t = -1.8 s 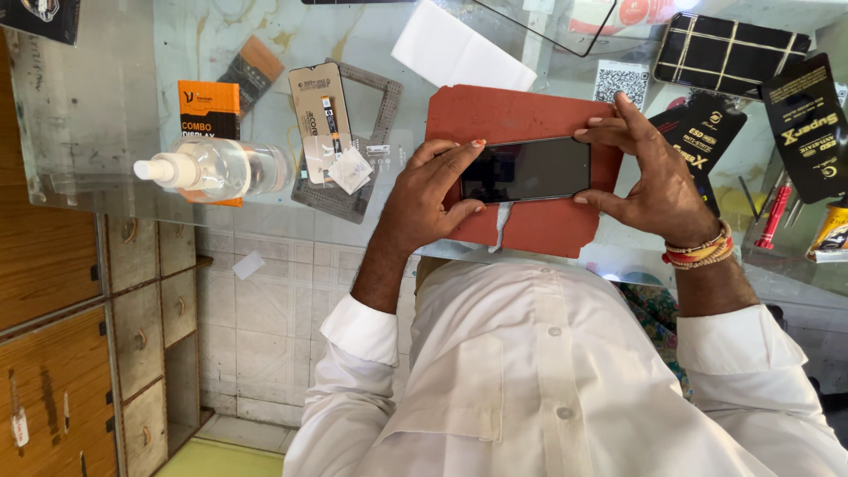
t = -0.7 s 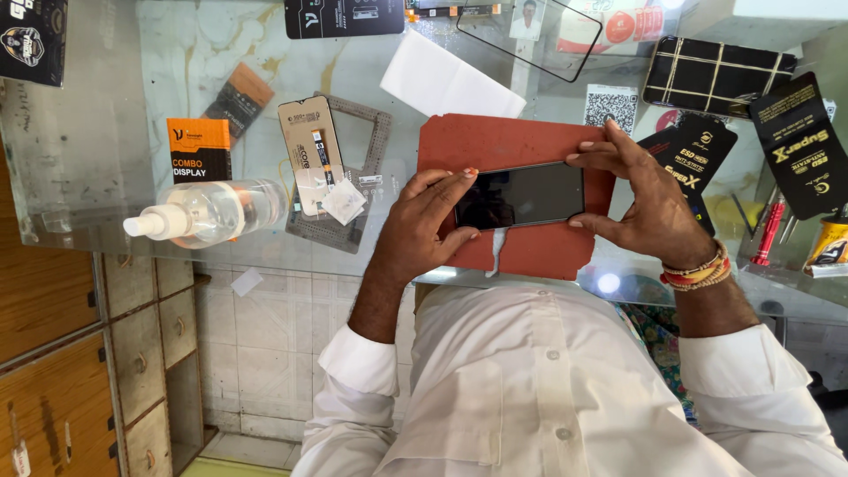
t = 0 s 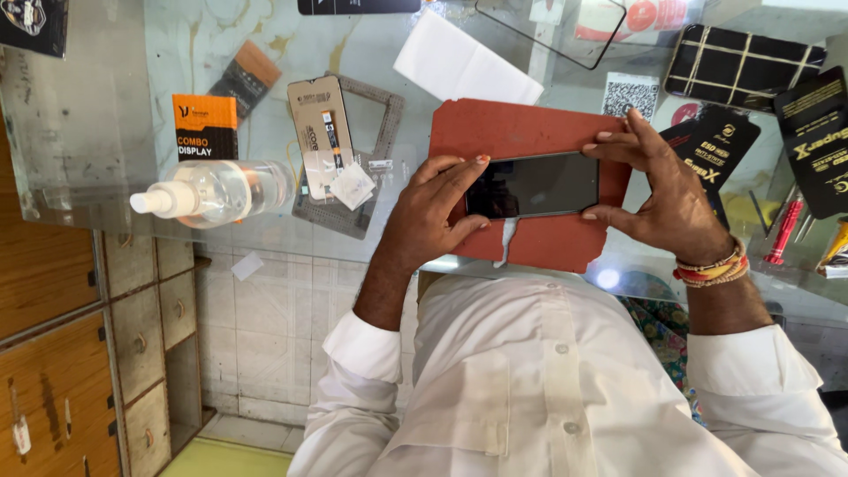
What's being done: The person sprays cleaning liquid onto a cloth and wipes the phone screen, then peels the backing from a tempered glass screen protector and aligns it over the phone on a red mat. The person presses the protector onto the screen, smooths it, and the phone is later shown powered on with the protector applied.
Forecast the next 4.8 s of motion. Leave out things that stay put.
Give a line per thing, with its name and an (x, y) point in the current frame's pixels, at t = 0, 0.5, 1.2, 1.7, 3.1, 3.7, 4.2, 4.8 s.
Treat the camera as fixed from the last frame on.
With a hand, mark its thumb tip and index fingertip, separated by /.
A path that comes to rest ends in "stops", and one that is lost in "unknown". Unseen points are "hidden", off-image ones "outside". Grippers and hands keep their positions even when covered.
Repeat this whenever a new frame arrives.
left hand: (490, 229)/(485, 159) (489, 228)/(483, 154) (482, 221)/(472, 132) (487, 225)/(463, 154) (445, 187)/(443, 165) (420, 220)/(407, 223) (432, 229)/(422, 223) (429, 225)/(419, 222)
right hand: (583, 220)/(630, 110) (584, 220)/(632, 106) (581, 211)/(628, 93) (633, 169)/(652, 141) (513, 241)/(499, 232) (579, 233)/(577, 227) (576, 232)/(574, 222) (572, 230)/(571, 225)

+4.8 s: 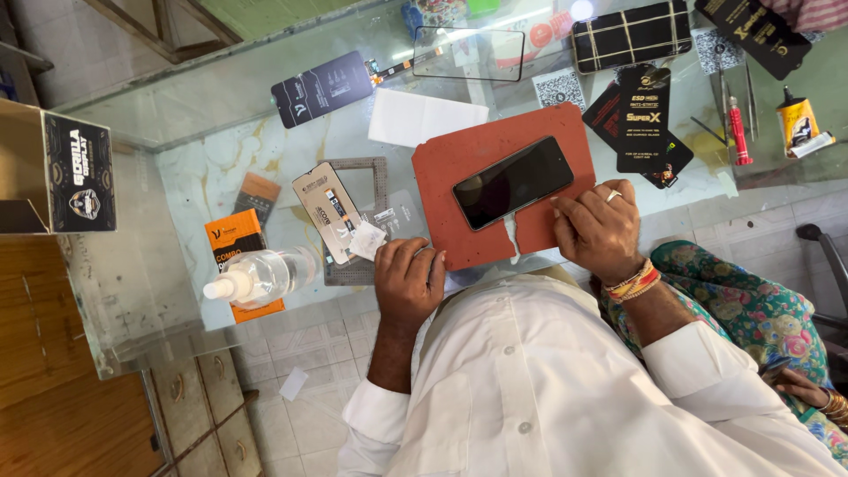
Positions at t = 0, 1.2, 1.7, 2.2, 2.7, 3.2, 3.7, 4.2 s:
black smartphone with glass screen protector: (513, 183) (511, 181) (510, 182) (507, 184) (503, 187) (500, 187) stops
left hand: (441, 252)/(432, 253) (483, 239)/(462, 221) (485, 231)/(464, 220) (487, 231)/(464, 210) (510, 230)/(477, 195) (516, 225)/(477, 190) (502, 218)/(460, 191) (468, 220)/(439, 186)
right hand: (561, 206)/(557, 201) (570, 162)/(570, 156) (558, 155)/(566, 153) (527, 173)/(532, 166) (508, 182)/(514, 174) (500, 187)/(504, 177) (491, 190)/(497, 180) (488, 188)/(489, 181)

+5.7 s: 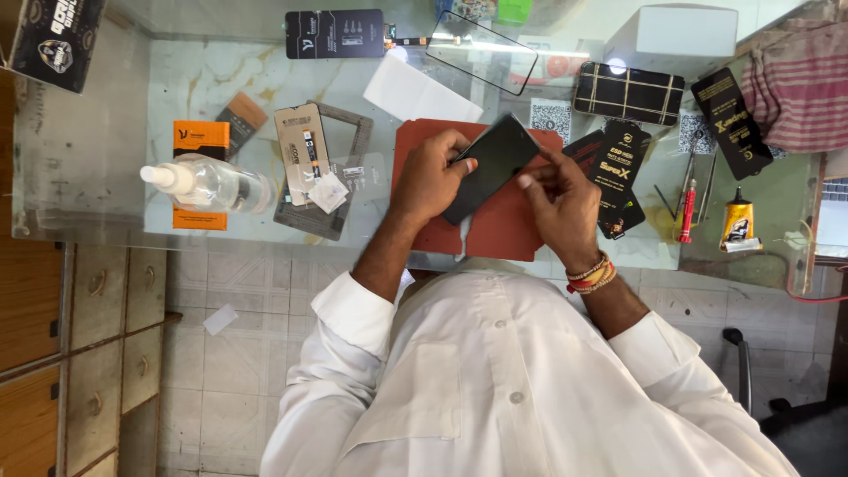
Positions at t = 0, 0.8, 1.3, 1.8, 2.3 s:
black smartphone with glass screen protector: (488, 167) (487, 164) (482, 169) (495, 158) (523, 154)
left hand: (482, 165)/(477, 155) (471, 170)/(465, 162) (469, 176)/(470, 141) (472, 159)/(479, 140) (423, 175)/(435, 155)
right hand: (524, 178)/(538, 147) (508, 185)/(521, 158) (501, 195)/(516, 176) (491, 194)/(531, 142) (502, 190)/(560, 146)

